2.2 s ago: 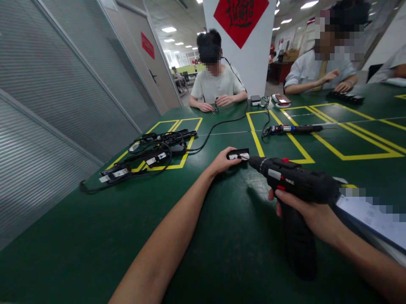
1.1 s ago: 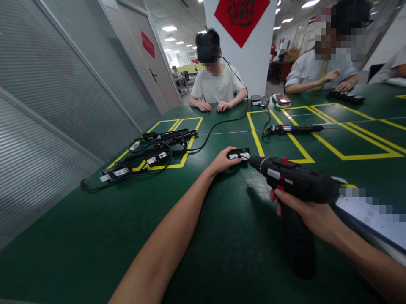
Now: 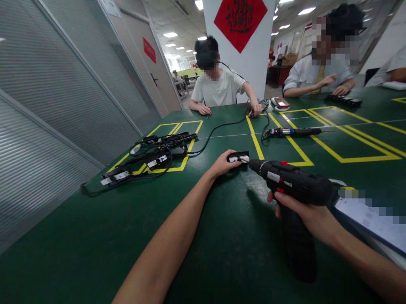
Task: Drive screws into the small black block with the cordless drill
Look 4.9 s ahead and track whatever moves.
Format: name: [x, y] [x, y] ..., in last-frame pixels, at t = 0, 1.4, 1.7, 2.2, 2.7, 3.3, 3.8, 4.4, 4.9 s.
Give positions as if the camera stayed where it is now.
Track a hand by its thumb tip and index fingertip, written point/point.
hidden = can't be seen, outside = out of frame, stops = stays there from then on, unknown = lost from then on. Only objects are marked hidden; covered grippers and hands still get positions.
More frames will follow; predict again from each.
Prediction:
right hand: [277, 192]/[271, 200] [277, 192]/[273, 198] [276, 193]/[281, 212] [277, 192]/[274, 201] [277, 192]/[272, 198] [277, 194]/[274, 202] [277, 194]/[273, 200] [277, 192]/[271, 195] [277, 192]/[272, 196]

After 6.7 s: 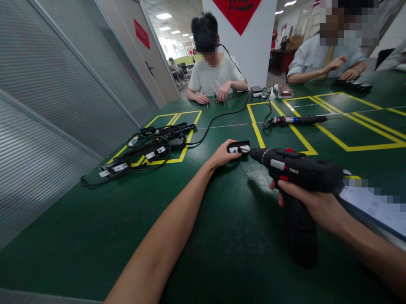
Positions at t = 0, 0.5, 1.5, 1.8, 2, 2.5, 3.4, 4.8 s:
right hand: [279, 181]/[273, 186] [279, 181]/[272, 185] [281, 183]/[283, 194] [280, 182]/[281, 191] [281, 181]/[281, 191] [282, 181]/[276, 184] [283, 181]/[278, 189] [280, 184]/[276, 187]

